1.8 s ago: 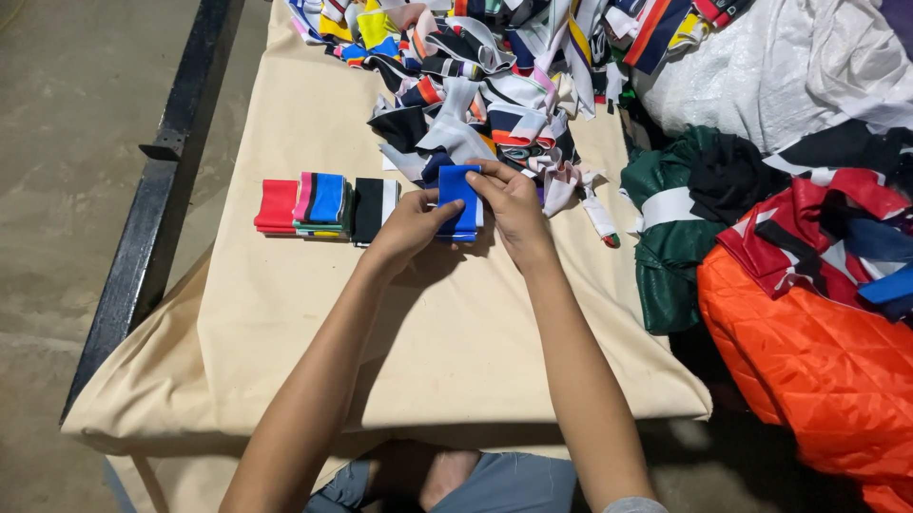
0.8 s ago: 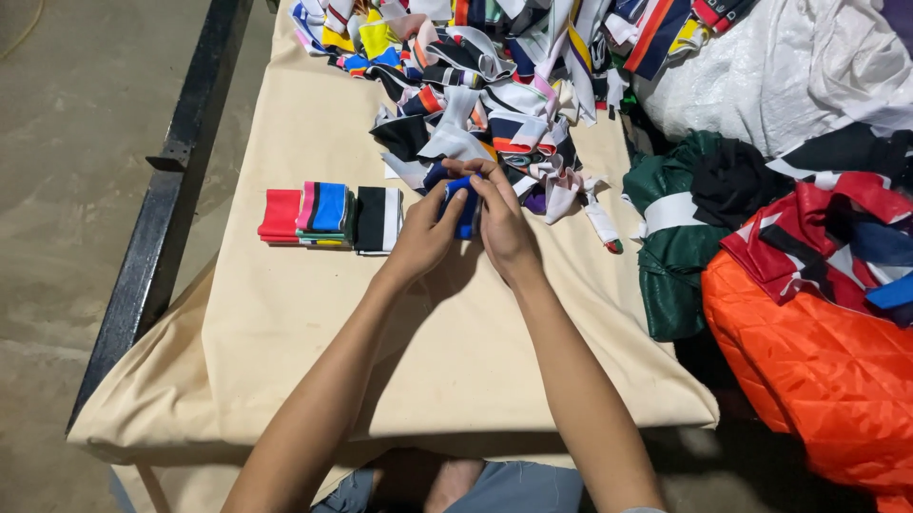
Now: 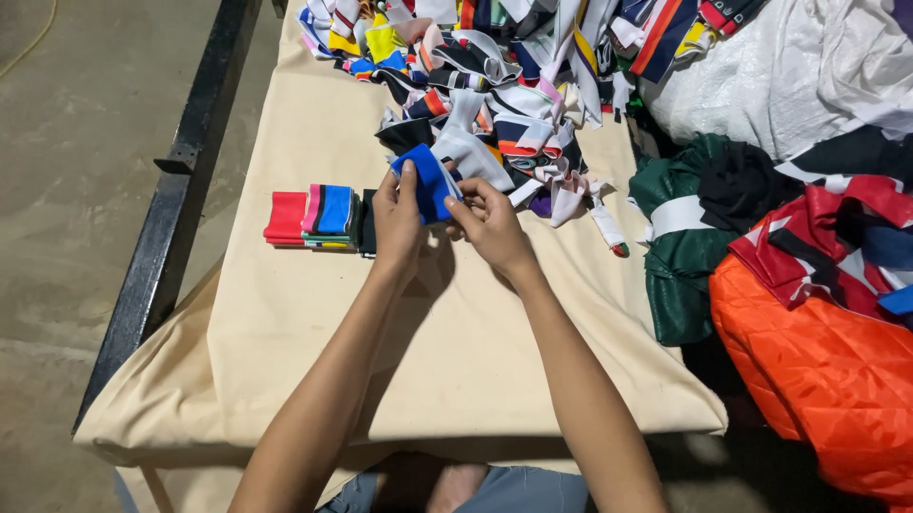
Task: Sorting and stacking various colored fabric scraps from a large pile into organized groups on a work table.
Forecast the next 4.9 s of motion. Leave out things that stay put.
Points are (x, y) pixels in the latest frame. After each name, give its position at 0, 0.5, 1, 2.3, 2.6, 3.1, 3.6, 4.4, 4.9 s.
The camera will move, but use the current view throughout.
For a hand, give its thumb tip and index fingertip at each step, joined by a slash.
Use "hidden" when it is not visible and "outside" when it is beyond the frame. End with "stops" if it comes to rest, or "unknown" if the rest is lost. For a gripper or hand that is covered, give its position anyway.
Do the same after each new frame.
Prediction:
blue folded fabric piece: (428, 182) (432, 184) (425, 190) (464, 197) (456, 187) (459, 190) (450, 197) (469, 195) (395, 232)
left hand: (415, 156)/(433, 157) (428, 152)/(444, 163) (411, 158)/(421, 160) (454, 179)/(475, 186) (450, 183)/(438, 145) (449, 190)/(454, 165) (444, 190)/(442, 170) (461, 201)/(453, 186) (382, 267)/(376, 241)
right hand: (442, 199)/(445, 192) (442, 200)/(449, 223) (430, 211)/(432, 228) (491, 173)/(451, 192) (462, 185)/(443, 187) (463, 196)/(459, 183) (460, 200)/(467, 164) (485, 168)/(487, 162) (398, 199)/(399, 195)

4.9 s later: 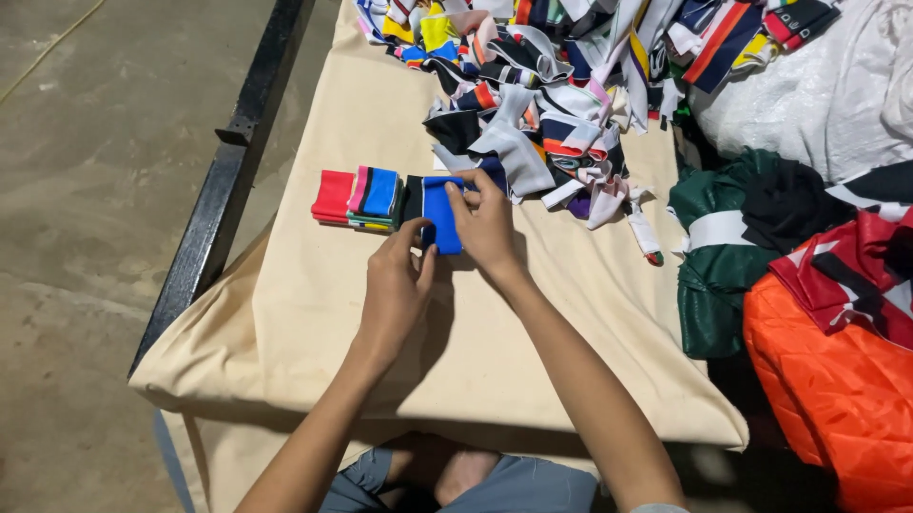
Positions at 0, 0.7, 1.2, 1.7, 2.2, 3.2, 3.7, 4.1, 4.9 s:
blue folded fabric piece: (444, 215) (411, 210) (418, 211) (425, 210) (428, 212) (433, 202) stops
left hand: (431, 248)/(427, 222) (425, 266)/(417, 232) (425, 265)/(415, 226) (426, 266)/(421, 227) (428, 264)/(424, 221) (520, 182)/(510, 152) (528, 188)/(510, 159) (531, 195)/(522, 166) (487, 149)/(516, 159)
right hand: (449, 183)/(449, 180) (422, 184)/(429, 182) (446, 212)/(457, 229) (448, 224)/(447, 234) (456, 219)/(454, 222) (520, 188)/(526, 146) (519, 188)/(522, 173) (558, 183)/(563, 163) (509, 178)/(495, 178)

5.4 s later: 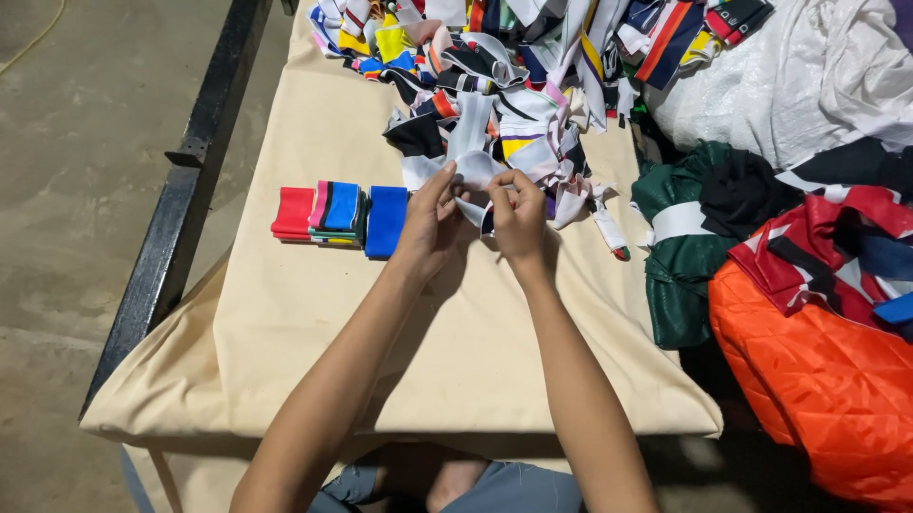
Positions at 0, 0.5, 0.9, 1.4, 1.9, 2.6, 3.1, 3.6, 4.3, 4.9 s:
navy, orange and white striped fabric strip: (478, 182) (487, 188) (472, 212) (464, 184) (456, 183) (470, 202) stops
left hand: (461, 166)/(464, 163) (475, 200)/(474, 195) (470, 178)/(471, 175) (486, 191)/(454, 142) (418, 154)/(403, 141) (459, 170)/(469, 154) (469, 185)/(449, 134) (463, 168)/(433, 128) (433, 159)/(438, 143) (423, 157)/(432, 143)
right hand: (492, 191)/(485, 194) (500, 170)/(493, 178) (459, 226)/(469, 229) (475, 226)/(477, 235) (485, 207)/(476, 203) (492, 170)/(494, 153) (480, 171)/(492, 150) (463, 179)/(469, 182) (486, 178)/(482, 165) (477, 168)/(480, 167)

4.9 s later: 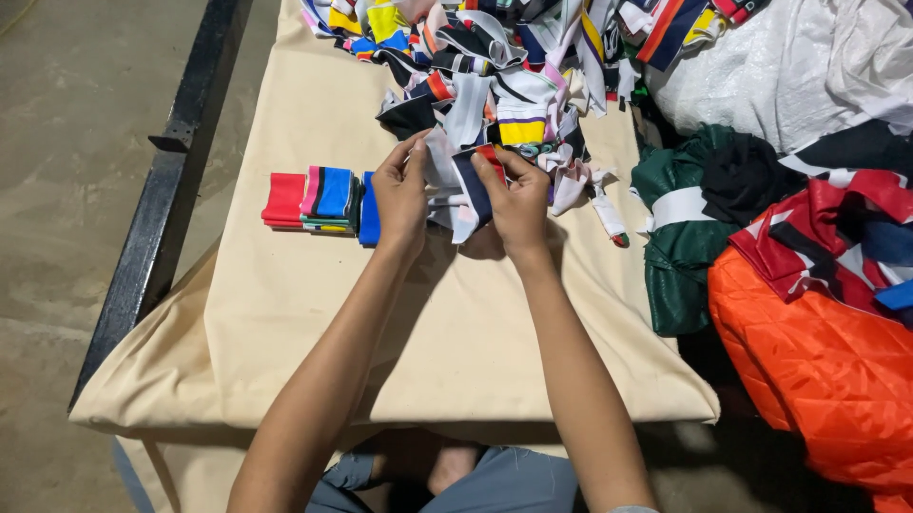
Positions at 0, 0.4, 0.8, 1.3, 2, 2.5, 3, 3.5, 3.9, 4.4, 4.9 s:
navy, orange and white striped fabric strip: (465, 185) (471, 190) (473, 197) (472, 199) (473, 197) (445, 166) (440, 162) (440, 156) (443, 156) (476, 181) (474, 180)
left hand: (417, 142)/(427, 128) (443, 150)/(461, 142) (462, 165)/(470, 144) (462, 160)/(473, 142) (462, 158)/(471, 138) (380, 127)/(383, 106) (343, 132)/(338, 113) (336, 141)/(337, 118) (337, 136)/(336, 111) (477, 179)/(484, 149) (478, 178)/(485, 147)
right hand: (474, 153)/(476, 152) (470, 156)/(475, 154) (473, 156)/(478, 158) (474, 157)/(479, 163) (471, 155)/(481, 165) (474, 159)/(483, 188) (518, 172)/(535, 199) (521, 156)/(535, 153) (527, 154)/(531, 157) (482, 154)/(485, 165) (484, 159)/(483, 164)

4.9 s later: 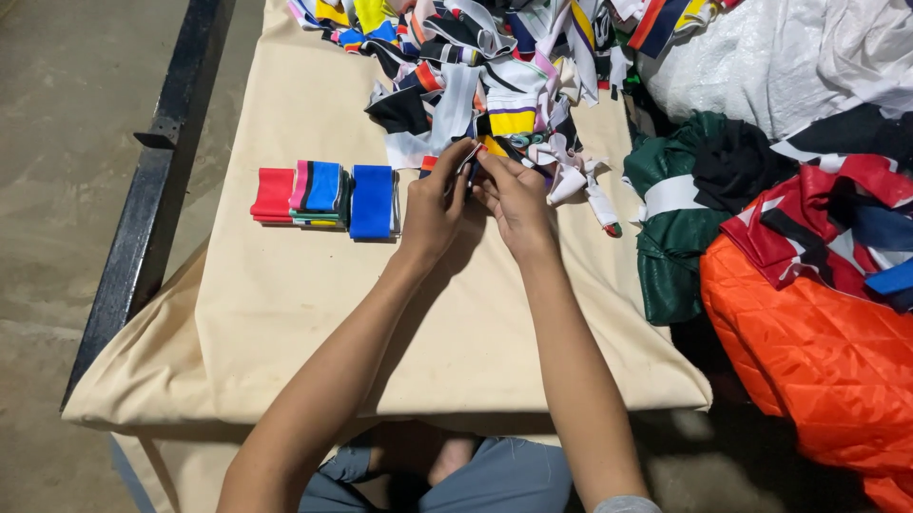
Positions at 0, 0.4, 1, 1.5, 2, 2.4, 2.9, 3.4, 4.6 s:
navy, orange and white striped fabric strip: (465, 171) (469, 170) (459, 173) (459, 174) (460, 177) (484, 179) (474, 152) (482, 162) (479, 165)
left hand: (470, 169)/(475, 138) (470, 173)/(473, 149) (472, 175)/(472, 168) (476, 186)/(480, 171) (461, 174)/(474, 129) (480, 199)/(470, 194) (446, 161)/(435, 140) (455, 181)/(455, 158) (462, 169)/(445, 177)
right hand: (475, 150)/(474, 155) (476, 152)/(480, 159) (475, 152)/(474, 159) (476, 147)/(476, 157) (470, 158)/(470, 155) (520, 142)/(517, 141) stops

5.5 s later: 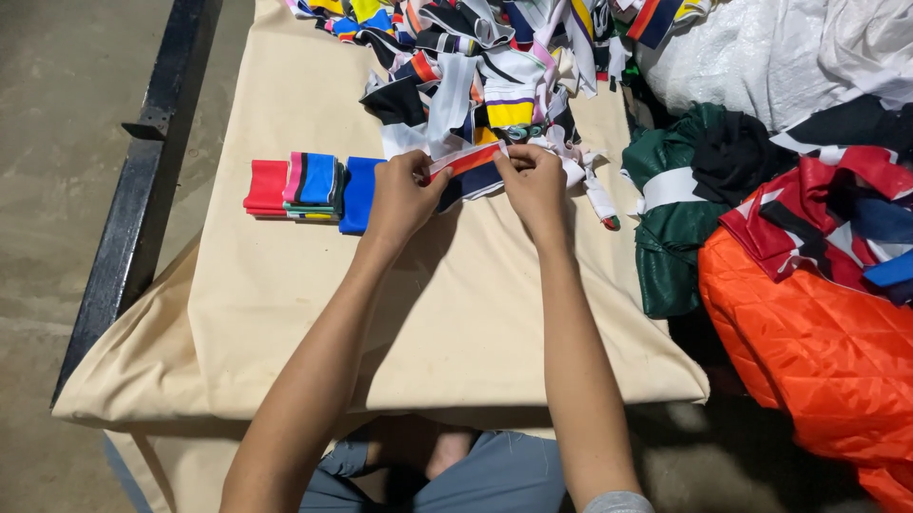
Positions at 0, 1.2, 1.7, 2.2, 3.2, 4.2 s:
navy, orange and white striped fabric strip: (469, 172) (480, 176) (482, 180) (484, 181) (483, 160) (483, 183)
left hand: (451, 171)/(438, 173) (462, 180)/(447, 202) (473, 176)/(460, 206) (479, 184)/(476, 204) (474, 189)/(459, 189) (496, 207)/(500, 215)
right hand: (495, 155)/(503, 151) (515, 150)/(511, 143) (510, 153)/(510, 142) (510, 156)/(511, 144) (504, 124)/(505, 116) (491, 136)/(496, 124)

